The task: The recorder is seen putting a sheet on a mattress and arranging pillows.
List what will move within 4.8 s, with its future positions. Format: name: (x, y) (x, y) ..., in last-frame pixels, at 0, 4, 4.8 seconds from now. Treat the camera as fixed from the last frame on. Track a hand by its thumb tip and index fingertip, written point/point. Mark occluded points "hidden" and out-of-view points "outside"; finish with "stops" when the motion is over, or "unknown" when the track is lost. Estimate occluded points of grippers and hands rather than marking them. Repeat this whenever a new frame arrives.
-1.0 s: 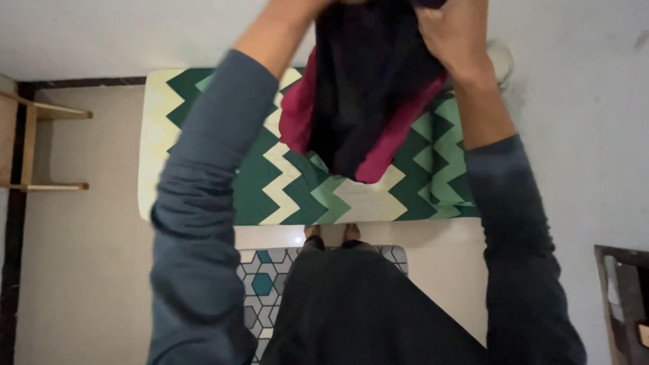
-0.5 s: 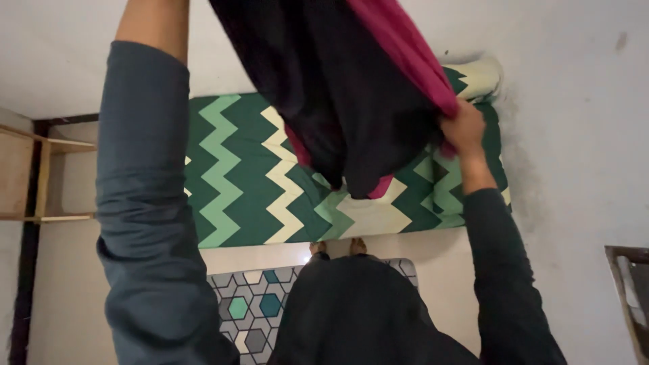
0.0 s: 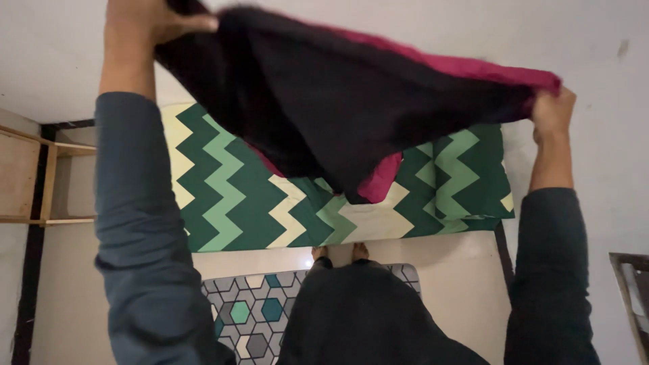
maroon and black blanket: (340, 96) (325, 102) (306, 108)
left hand: (203, 31)/(169, 2) (186, 23)/(202, 31) (253, 28)/(261, 18)
right hand: (534, 84)/(530, 82) (438, 91)/(434, 78) (294, 85)/(284, 67)

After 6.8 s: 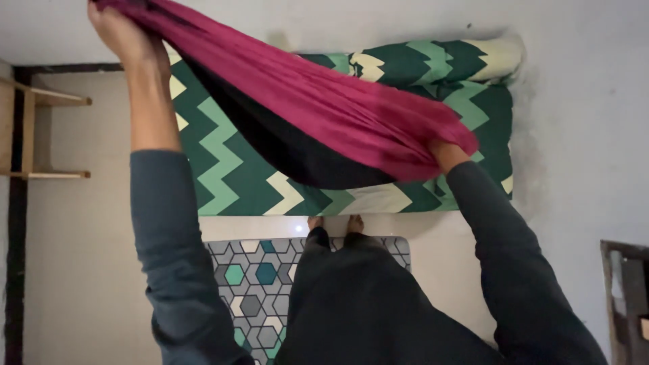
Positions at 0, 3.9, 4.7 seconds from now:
maroon and black blanket: (314, 117) (386, 89) (332, 189)
left hand: outside outside (227, 171)/(236, 167)
right hand: (422, 130)/(422, 120) (505, 150)/(519, 134) (373, 270)/(377, 259)

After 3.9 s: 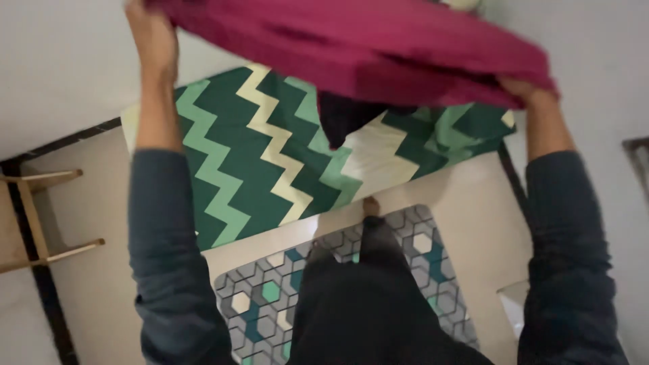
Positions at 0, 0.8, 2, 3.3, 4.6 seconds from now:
maroon and black blanket: (350, 56) (333, 178) (364, 115) (351, 172) (339, 129)
left hand: (164, 7)/outside (224, 194)/(231, 188) (299, 85)/(291, 79) (292, 177)/(289, 181) (378, 144)/(371, 139)
right hand: (492, 78)/(500, 57) (399, 243)/(400, 232) (418, 93)/(421, 96) (401, 199)/(402, 200) (364, 119)/(364, 116)

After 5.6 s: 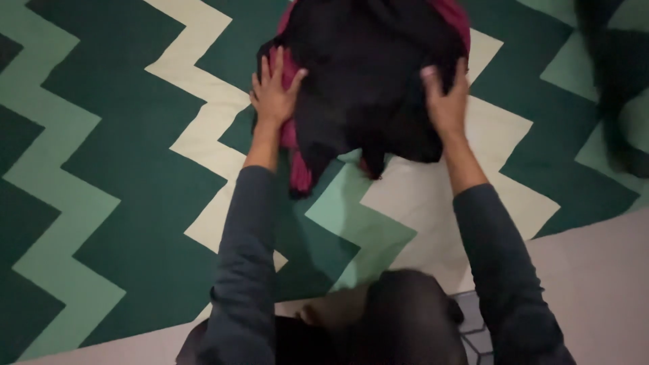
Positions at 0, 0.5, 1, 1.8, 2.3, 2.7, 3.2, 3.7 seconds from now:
maroon and black blanket: (363, 81) (364, 73) (500, 29) (512, 7) outside outside outside outside
left hand: (308, 76)/(284, 45) (315, 71)/(298, 57) (416, 5)/(414, 1) outside outside outside outside outside
right hand: (433, 73)/(467, 58) (417, 73)/(407, 76) (591, 45)/(562, 44) (512, 50)/(496, 67) outside outside outside (561, 42)/(557, 62)

